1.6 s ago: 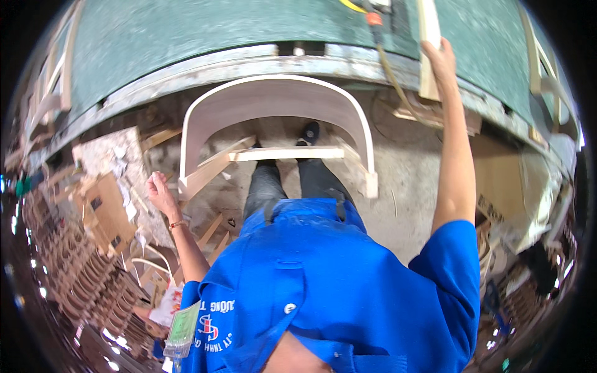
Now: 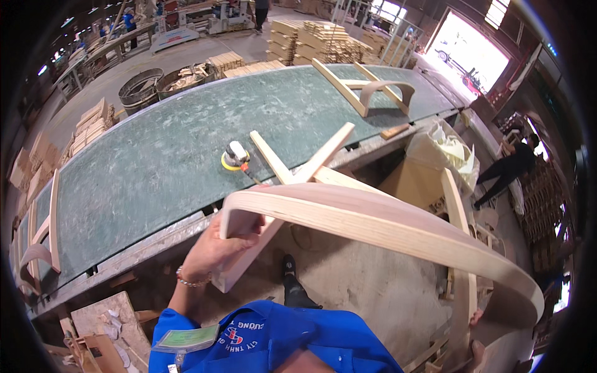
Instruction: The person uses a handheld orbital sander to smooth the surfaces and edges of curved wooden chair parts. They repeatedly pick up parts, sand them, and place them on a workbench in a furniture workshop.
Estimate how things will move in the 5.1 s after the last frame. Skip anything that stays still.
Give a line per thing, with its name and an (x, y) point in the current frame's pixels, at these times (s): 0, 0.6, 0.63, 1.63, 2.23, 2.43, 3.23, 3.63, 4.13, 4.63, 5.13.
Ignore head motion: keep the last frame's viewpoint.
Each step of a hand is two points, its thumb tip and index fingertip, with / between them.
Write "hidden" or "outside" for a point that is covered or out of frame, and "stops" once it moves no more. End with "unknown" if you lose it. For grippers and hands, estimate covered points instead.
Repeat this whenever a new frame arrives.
wooden chair frame with curved backrest: (382, 216) (317, 63) (316, 59) (174, 111) stops
curved wooden slat: (395, 131) hidden hidden (256, 157) (157, 332) (141, 357) (131, 368) stops
orbital sander with yellow pad: (235, 157) (235, 157) (235, 157) (235, 157) (235, 157) (238, 151) (194, 190) (155, 205) (153, 206) (159, 204) (71, 204)
left hand: (257, 241)/(259, 213) (275, 102)/(261, 88) (281, 95)/(266, 82) (224, 279)/(222, 279) (157, 329)/(145, 325) (139, 353)/(123, 351) (113, 284)/(112, 282) (60, 264)/(56, 272) (64, 233)/(65, 235) (28, 234)/(33, 224) unknown
right hand: (458, 348)/(483, 335) (393, 92)/(393, 85) (394, 78)/(395, 70) (261, 160)/(263, 155) (221, 207)/(217, 196) (237, 174)/(233, 160) (189, 190)/(186, 170) (149, 209)/(146, 189) (143, 211)/(147, 191) (153, 208)/(152, 188) (73, 207)/(60, 186)

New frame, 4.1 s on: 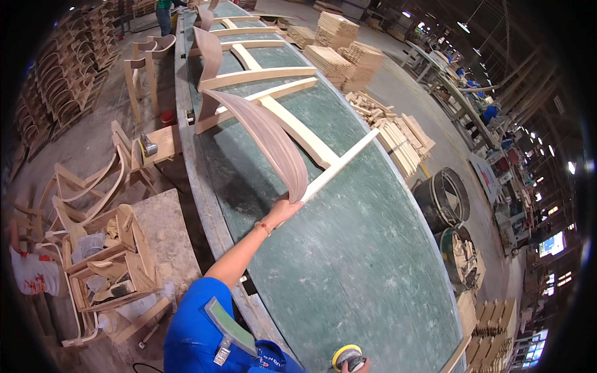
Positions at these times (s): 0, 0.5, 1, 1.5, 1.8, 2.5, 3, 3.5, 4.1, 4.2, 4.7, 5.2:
wooden chair frame with curved backrest: (271, 140) (290, 184) (264, 226) (275, 233) (266, 233) (271, 231) (275, 239) (273, 246) (265, 269) (274, 271) (334, 299) (337, 280)
orbital sander with yellow pad: (349, 359) (351, 356) (368, 352) outside outside outside (362, 372) outside (395, 338) (377, 350) outside outside
left hand: (303, 201)/(298, 195) (306, 261)/(326, 228) (226, 333)/(310, 285) (235, 339)/(316, 299) (228, 339)/(310, 299) (223, 343)/(305, 301) (237, 355)/(313, 311) (232, 359)/(309, 316) (229, 359)/(302, 320) (245, 362)/(315, 325) (277, 291)/(326, 288) (267, 181)/(295, 183)
right hand: (345, 361)/(367, 358) (347, 361)/(369, 354) outside/(402, 360) outside outside outside outside outside (392, 343)/(426, 326) (376, 352)/(404, 338) (374, 369)/(366, 356) (314, 358)/(324, 347)

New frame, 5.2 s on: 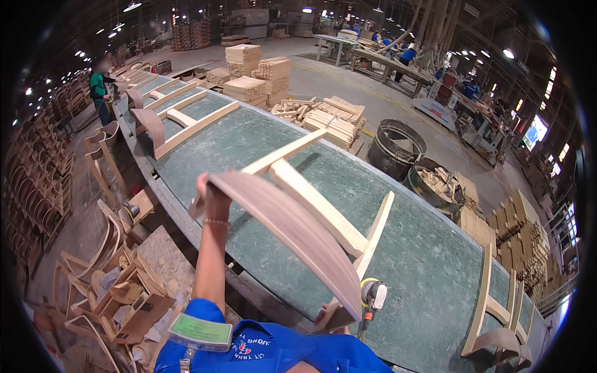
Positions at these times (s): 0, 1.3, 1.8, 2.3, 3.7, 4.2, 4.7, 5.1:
wooden chair frame with curved backrest: (298, 233) (283, 236) (286, 237) (289, 230) (296, 226) (300, 234) (302, 246) (311, 254)
orbital sander with yellow pad: (372, 295) (310, 206) (280, 185) (260, 171) (335, 167) (256, 177) (342, 224) (326, 225)
left hand: (203, 170)/(223, 167) (288, 249)/(305, 222) (282, 232)/(290, 214) (293, 237)/(299, 224) (303, 250)/(305, 233) (308, 261)/(311, 247) (314, 276)/(314, 263) (318, 285)/(318, 276)
right hand: (320, 313)/(327, 302) (331, 201)/(316, 154) (297, 176)/(274, 130) (282, 179)/(238, 139) (346, 160)/(345, 113) (261, 170)/(246, 118) (361, 224)/(345, 184) (353, 223)/(327, 181)

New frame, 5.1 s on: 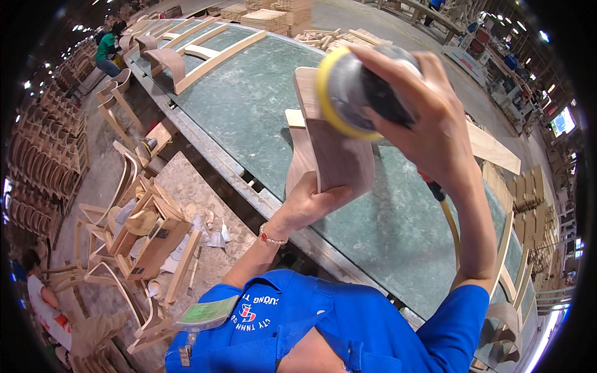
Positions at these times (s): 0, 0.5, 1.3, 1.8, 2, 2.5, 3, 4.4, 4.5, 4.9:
wooden chair frame with curved backrest: (340, 159) (331, 172) (329, 199) (281, 195) (285, 181) (291, 182) (412, 257) (342, 310) (344, 308) (347, 303)
orbital sander with yellow pad: (364, 91) (378, 132) (466, 235) (432, 281) stops
left hand: (347, 192)/(347, 185) (349, 198)/(350, 193) (367, 208)/(382, 193) (270, 234)/(274, 216) (274, 244)/(269, 225) (233, 268)/(254, 241) (276, 321)/(314, 315) (256, 300)/(263, 292) (258, 298)/(264, 291) (250, 297)/(249, 290)
right hand: (389, 112)/(362, 53) (401, 166)/(381, 109) (465, 245)/(495, 232) (484, 274)/(491, 274) (459, 191)/(460, 184) (405, 151)/(395, 161) (509, 367)/(511, 346) (373, 355)/(364, 349) (374, 353)/(365, 347) (372, 363)/(367, 357)

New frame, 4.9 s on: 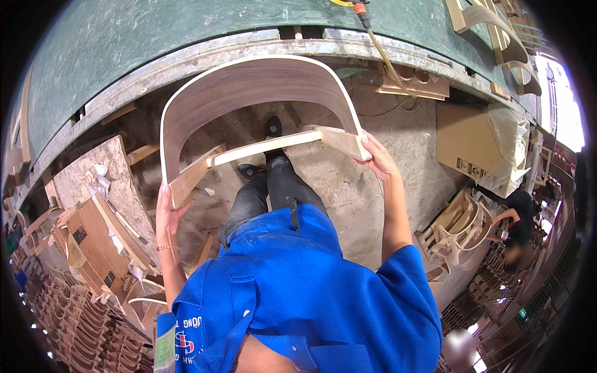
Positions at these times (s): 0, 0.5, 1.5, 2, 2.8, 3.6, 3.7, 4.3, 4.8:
wooden chair frame with curved backrest: (257, 86) (230, 93) (223, 96) (221, 91) (225, 92) (235, 83) (234, 84) (236, 82) (229, 92)
orbital sander with yellow pad: (349, 3) (349, 3) (177, 187) (172, 167) (175, 206) (169, 162) (163, 155) (161, 153) (183, 184)
left hand: (166, 185)/(168, 179) (167, 190)/(170, 183) (192, 192)/(181, 188) (193, 187)/(179, 185) (195, 189)/(182, 182) (199, 187)/(178, 182) (199, 187)/(178, 182) (198, 187)/(178, 182) (182, 198)/(180, 190)
right hand: (367, 132)/(357, 129) (365, 44)/(374, 35) (185, 191)/(151, 188) (174, 173)/(141, 168) (178, 210)/(146, 203) (169, 167)/(138, 161) (166, 165)/(135, 157) (164, 163)/(133, 156) (190, 199)/(157, 185)

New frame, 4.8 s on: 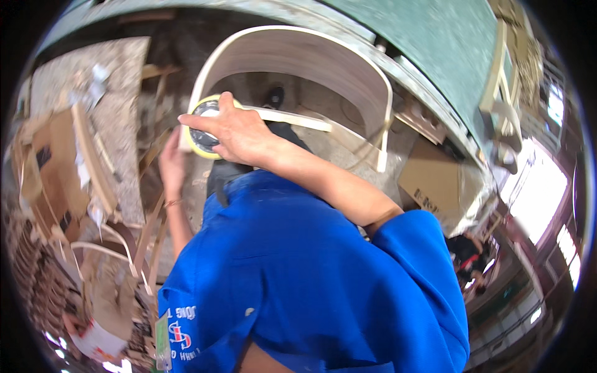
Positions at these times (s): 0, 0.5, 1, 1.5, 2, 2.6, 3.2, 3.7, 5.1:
wooden chair frame with curved backrest: (298, 58) (311, 63) (303, 63) (297, 65) stops
curved wooden slat: (91, 160) (91, 160) (91, 160) (91, 160) (91, 160) (100, 153) (382, 94) (386, 112) (231, 69)
orbital sander with yellow pad: (211, 128) (369, 167) (405, 69) outside outside stops
thin metal chisel: (104, 154) (104, 154) (104, 154) (104, 154) (105, 209) (87, 233) (175, 68) (192, 67) (191, 81)
left hand: (187, 139)/(184, 129) (185, 115)/(184, 114) (203, 107)/(195, 115) (114, 155)/(107, 154) (119, 202)/(121, 194) (112, 229)/(108, 211) (185, 95)/(194, 84) (194, 97)/(205, 89) (191, 106)/(200, 100)
right hand: (219, 148)/(188, 118) (372, 178)/(390, 151) (408, 78)/(432, 55) outside (108, 119)/(90, 128) (112, 137)/(98, 135) (368, 101)/(378, 86) (376, 111)/(385, 99) (274, 128)/(267, 67)

